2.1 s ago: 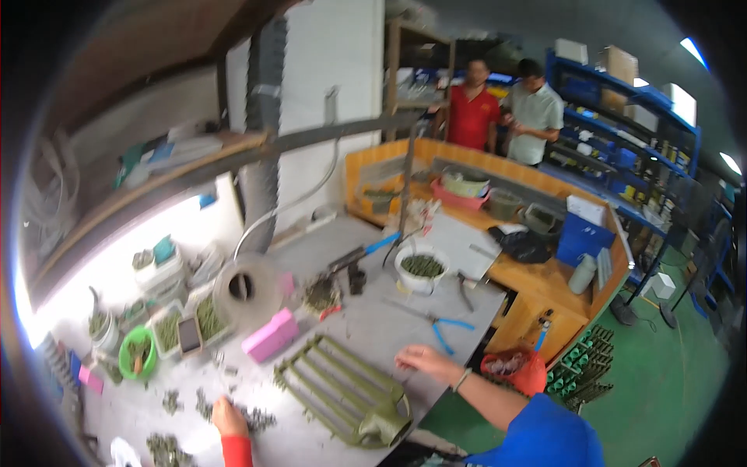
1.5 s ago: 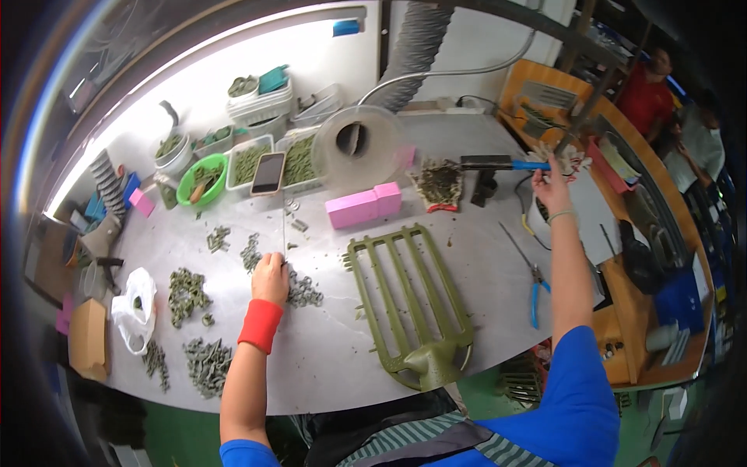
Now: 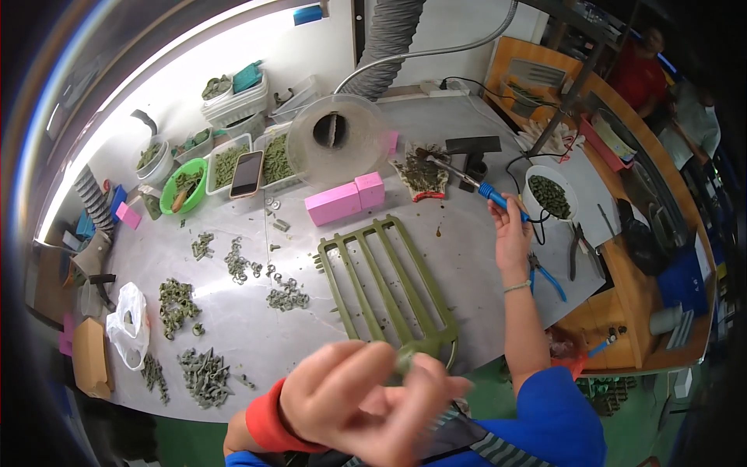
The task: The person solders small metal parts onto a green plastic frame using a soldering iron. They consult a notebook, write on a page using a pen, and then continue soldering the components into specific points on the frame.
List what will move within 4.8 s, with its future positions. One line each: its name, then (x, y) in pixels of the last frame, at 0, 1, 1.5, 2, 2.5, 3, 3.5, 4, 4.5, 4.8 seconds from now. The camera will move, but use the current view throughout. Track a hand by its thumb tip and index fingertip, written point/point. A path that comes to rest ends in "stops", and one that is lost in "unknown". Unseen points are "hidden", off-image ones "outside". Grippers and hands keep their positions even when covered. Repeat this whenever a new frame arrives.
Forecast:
left hand: (440, 361)/(421, 363) (506, 420)/(510, 420) (441, 388)/(451, 366) (437, 382)/(451, 369) (441, 384)/(450, 371) (435, 382)/(446, 369) (434, 381)/(447, 369) (434, 381)/(445, 371) (434, 381)/(448, 370) (441, 379)/(452, 368)
right hand: (511, 201)/(505, 196) (510, 203)/(501, 198) (505, 205)/(497, 200) (499, 207)/(491, 201) (495, 208)/(489, 202) (496, 208)/(487, 202) (495, 208)/(487, 202) (496, 207)/(488, 200) (494, 206)/(486, 203) (504, 206)/(496, 202)

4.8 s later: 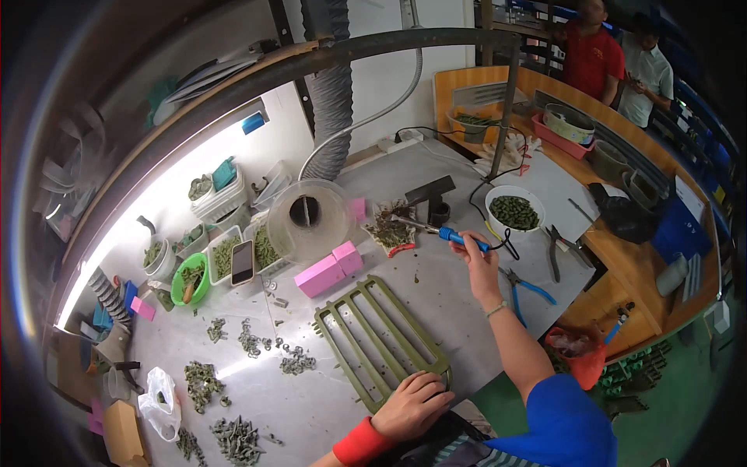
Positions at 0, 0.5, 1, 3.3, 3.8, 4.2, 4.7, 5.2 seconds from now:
blue-handled soldering iron: (441, 232) (463, 179) (454, 184) stops
white and blue notebook: hidden hidden hidden (307, 308) (296, 326) (299, 330) (309, 352) (313, 366)
left hand: (445, 407)/(452, 395) (445, 406)/(452, 393) (448, 406)/(454, 389) (256, 329)/(284, 304) (254, 346)/(278, 318) (263, 347)/(288, 320) (300, 361)/(307, 342) (311, 369)/(314, 352)
right hand: (467, 238)/(459, 237) (491, 167)/(485, 170) (483, 174)/(480, 181) (378, 338)/(371, 331) (358, 353)/(349, 351) (343, 372)/(345, 361) (329, 420)/(317, 415) (355, 374)/(358, 342)

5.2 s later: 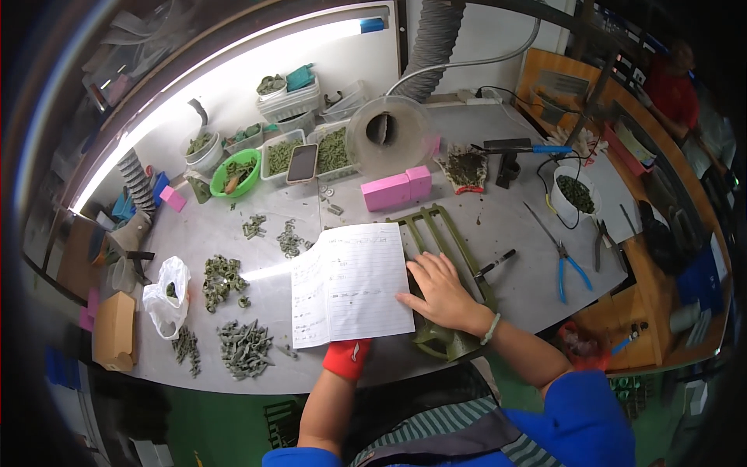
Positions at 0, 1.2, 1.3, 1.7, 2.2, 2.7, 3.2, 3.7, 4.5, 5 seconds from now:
white and blue notebook: (348, 284) (285, 296) (285, 297) (288, 295) (282, 285) (294, 269) (296, 254) (295, 246) (284, 251) (292, 253)
black pen: (495, 264) (511, 284) (517, 254) (325, 305) (303, 318) (366, 259) (358, 252) (368, 207) (327, 234) (342, 233)
left hand: (348, 285)/(354, 269) (297, 324)/(279, 312) (291, 345)/(268, 315) (289, 341)/(270, 308) (284, 330)/(269, 318) (338, 324)/(324, 295) (293, 295)/(310, 285) (298, 295)/(307, 295) (315, 299)/(310, 282) (315, 300)/(309, 282)
right hand: (401, 296)/(411, 265) (523, 279)/(519, 271) (528, 259)/(527, 254) (337, 327)/(332, 301) (310, 334)/(309, 296) (343, 259)/(343, 279) (337, 263)/(345, 272) (368, 225)/(374, 201) (331, 246)/(330, 241) (338, 238)/(340, 240)

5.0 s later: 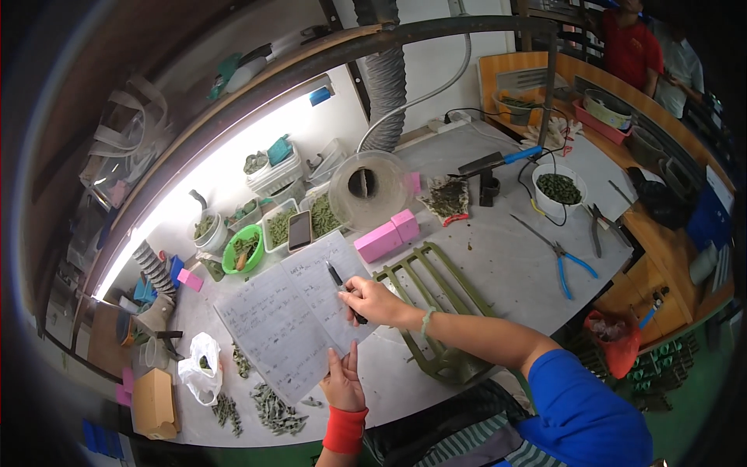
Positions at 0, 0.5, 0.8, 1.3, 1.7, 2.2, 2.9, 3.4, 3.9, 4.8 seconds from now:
white and blue notebook: (303, 315) (304, 312) (305, 310) (309, 308) (324, 305) (323, 309) (325, 307) (325, 295) (343, 299) (363, 290)
black pen: (344, 290) (336, 297) (346, 290) (357, 270) (399, 246) (386, 283) (376, 270) (401, 240) (396, 308) hidden
left hand: (331, 352)/(324, 337) (333, 349)/(328, 335) (334, 349)/(330, 335) (339, 351)/(341, 339) (341, 351)/(338, 337) (344, 350)/(339, 336) (345, 352)/(344, 340) (342, 342)/(348, 336) (365, 338)/(368, 318) (375, 339)/(372, 320)
right hand: (341, 295)/(344, 295) (333, 302)/(338, 305) (343, 295)/(346, 299) (364, 283)/(363, 275) (411, 262)/(394, 256) (378, 287)/(385, 300) (371, 281)/(383, 294) (409, 249)/(413, 249) (379, 291)/(375, 271) (373, 301)/(357, 288)

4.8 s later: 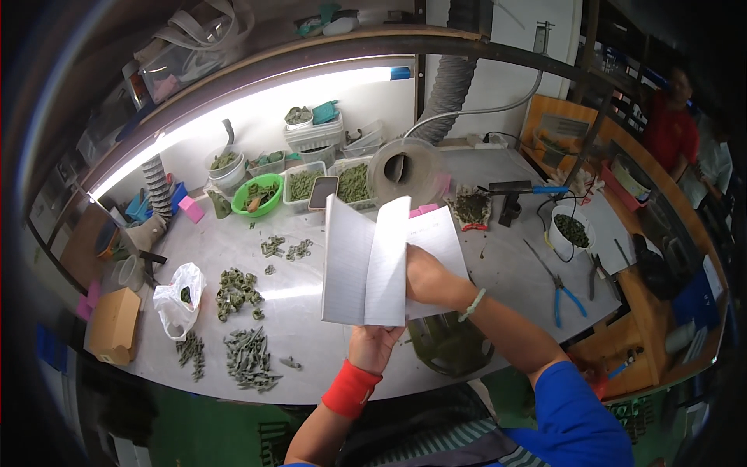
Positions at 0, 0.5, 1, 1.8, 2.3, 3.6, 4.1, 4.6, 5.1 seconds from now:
blue-handled soldering iron: (531, 189) (531, 189) (531, 189) (531, 189) (532, 192) (538, 228) (532, 233) (524, 240) (515, 243)
white and blue notebook: (379, 263) (411, 247) (403, 141) hidden hidden hidden hidden hidden hidden
left hand: (379, 314)/(380, 295) (380, 313)/(391, 266) (359, 194)/(350, 139) (378, 323)/(387, 313) (422, 379)/(432, 349) (302, 265)/(299, 261) (310, 241)/(310, 239) (321, 267)/(319, 258) (254, 279)/(247, 281)
right hand: (390, 275)/(379, 258) (423, 255)/(407, 263) (423, 155)/(406, 146) (510, 117)/(501, 121) (558, 182)/(556, 195) (568, 226)/(562, 224) (567, 232)/(559, 228) (558, 238)/(550, 235) (551, 238)/(544, 237)

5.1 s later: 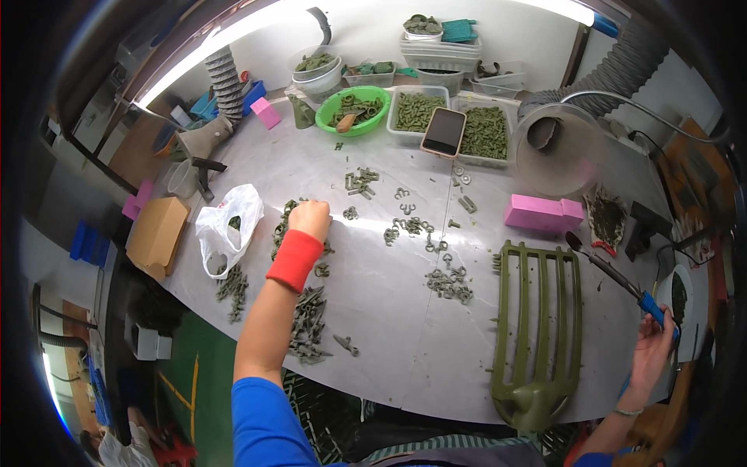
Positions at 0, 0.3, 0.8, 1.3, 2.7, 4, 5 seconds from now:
blue-handled soldering iron: (634, 292) (628, 300) (604, 329) (572, 344) (549, 320) (598, 343) (584, 354)
small green plastic clip: hidden (365, 233) (470, 263) (500, 254) (499, 254) hidden hidden
left hand: (327, 214)/(318, 215) (363, 222)/(365, 221) (465, 272)/(474, 254) (496, 261)/(505, 247) (492, 260)/(502, 248) (443, 346)/(453, 338) (417, 282)/(423, 269)
right hand: (669, 316)/(663, 306) (664, 322)/(657, 314) (641, 356)/(633, 347) (607, 372)/(597, 366) (571, 352)/(571, 339) (636, 374)/(625, 365) (620, 383)/(611, 376)

